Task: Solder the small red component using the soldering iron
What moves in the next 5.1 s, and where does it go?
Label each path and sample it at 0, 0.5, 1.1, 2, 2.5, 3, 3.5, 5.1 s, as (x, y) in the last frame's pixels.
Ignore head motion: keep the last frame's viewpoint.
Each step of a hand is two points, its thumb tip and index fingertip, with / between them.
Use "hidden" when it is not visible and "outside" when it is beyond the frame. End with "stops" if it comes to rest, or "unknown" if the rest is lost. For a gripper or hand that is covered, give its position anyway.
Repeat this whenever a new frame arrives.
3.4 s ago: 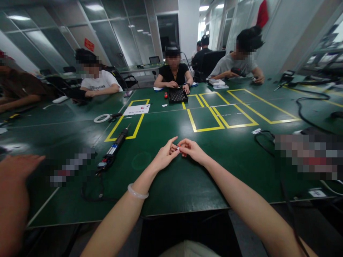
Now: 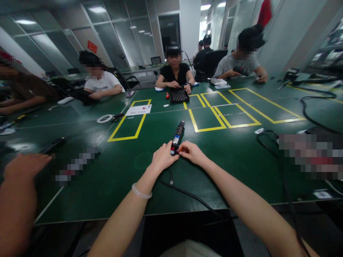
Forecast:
black corded soldering iron: (177, 138) (177, 139) (177, 138) (153, 143) (120, 145) (120, 145) (116, 148) (116, 148)
small red component: (177, 152) (177, 152) (176, 151) hidden hidden hidden (174, 145) (177, 148)
left hand: (179, 155)/(173, 142) (179, 155)/(173, 142) (181, 154)/(173, 143) (153, 157)/(147, 150) (118, 158)/(111, 152) (117, 156)/(113, 157) (173, 145)/(176, 143) (177, 151)/(178, 148)

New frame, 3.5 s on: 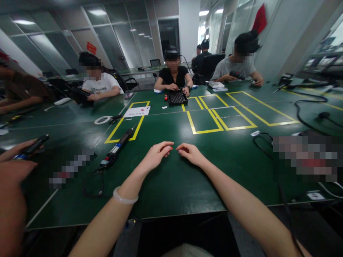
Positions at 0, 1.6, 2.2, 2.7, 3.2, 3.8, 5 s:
black corded soldering iron: (115, 150) (115, 150) (115, 150) (129, 147) (143, 145) (178, 139) (178, 138)
small red component: (171, 147) (175, 150) (176, 149) (176, 150) (175, 152) (178, 151) (177, 150)
left hand: (171, 147)/(174, 145) (175, 153)/(176, 150) (160, 151)/(160, 144) unknown

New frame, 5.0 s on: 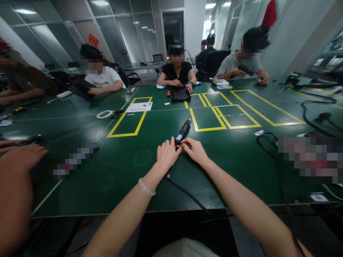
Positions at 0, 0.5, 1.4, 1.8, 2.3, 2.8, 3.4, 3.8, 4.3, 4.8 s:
black corded soldering iron: (181, 134) (165, 137) (116, 140) stops
small red component: (180, 146) hidden hidden hidden (170, 143) (177, 148) stops
left hand: (181, 147)/(173, 137) (161, 150)/(155, 141) (115, 153)/(106, 149) (114, 149)/(110, 150) (171, 141)/(173, 136) (177, 148)/(179, 137) (179, 150)/(180, 144) (178, 147)/(178, 146) stops
right hand: (183, 145)/(180, 144) (185, 145)/(182, 146) (184, 147)/(181, 148) (183, 147)/(181, 148) (183, 146)/(179, 144) (179, 151)/(175, 147) (180, 146)/(180, 150) (179, 150)/(179, 146) stops

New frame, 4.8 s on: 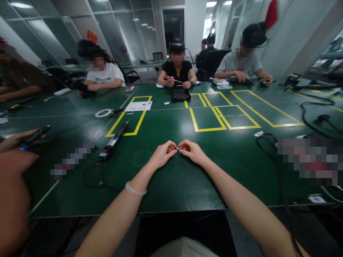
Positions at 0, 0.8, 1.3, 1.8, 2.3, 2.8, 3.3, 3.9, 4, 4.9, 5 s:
black corded soldering iron: (113, 141) (113, 141) (114, 141) (141, 139) (170, 136) (180, 137) (180, 136) (180, 135) (179, 136) (117, 142) (115, 143)
small red component: (177, 148) (178, 148) (177, 148) (177, 150) (179, 148) (179, 149) (178, 149) (178, 147) (175, 147) (138, 148) (133, 148)
left hand: (178, 150)/(178, 149) (172, 146)/(175, 144) (122, 149)/(111, 141) unknown

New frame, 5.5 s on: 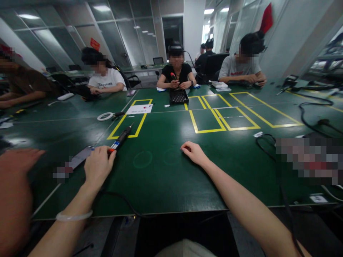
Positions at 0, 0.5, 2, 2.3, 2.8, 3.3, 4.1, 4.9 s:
black corded soldering iron: (117, 143) (115, 146) (115, 146) (115, 146) (115, 146) (115, 146) hidden (180, 137)
small red component: (110, 151) (175, 141) (179, 146) stops
left hand: (117, 151)/(113, 151) (176, 141)/(178, 136) (179, 149)/(180, 146) (179, 149)/(180, 147) (179, 150)/(180, 147) (158, 148)/(158, 142) unknown

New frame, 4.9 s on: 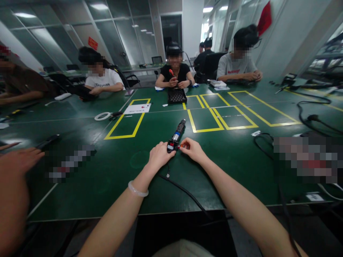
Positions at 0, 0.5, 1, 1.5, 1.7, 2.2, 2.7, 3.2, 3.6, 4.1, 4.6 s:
black corded soldering iron: (176, 136) (176, 138) (176, 138) (177, 137) (174, 137) (139, 143) (119, 141) (120, 140) (116, 142) stops
small red component: (178, 146) (177, 150) (175, 150) (175, 148) (169, 149) (133, 154) (113, 153) (114, 147) (171, 143) (175, 148) (177, 148)
left hand: (175, 151)/(170, 148) (175, 154)/(170, 150) (176, 154)/(170, 148) (177, 150)/(169, 147) (172, 151)/(164, 146) (138, 155)/(130, 153) (119, 154)/(109, 151) (119, 148)/(115, 148) (170, 142)/(173, 141) (174, 145)/(178, 142) (176, 151)/(178, 146)

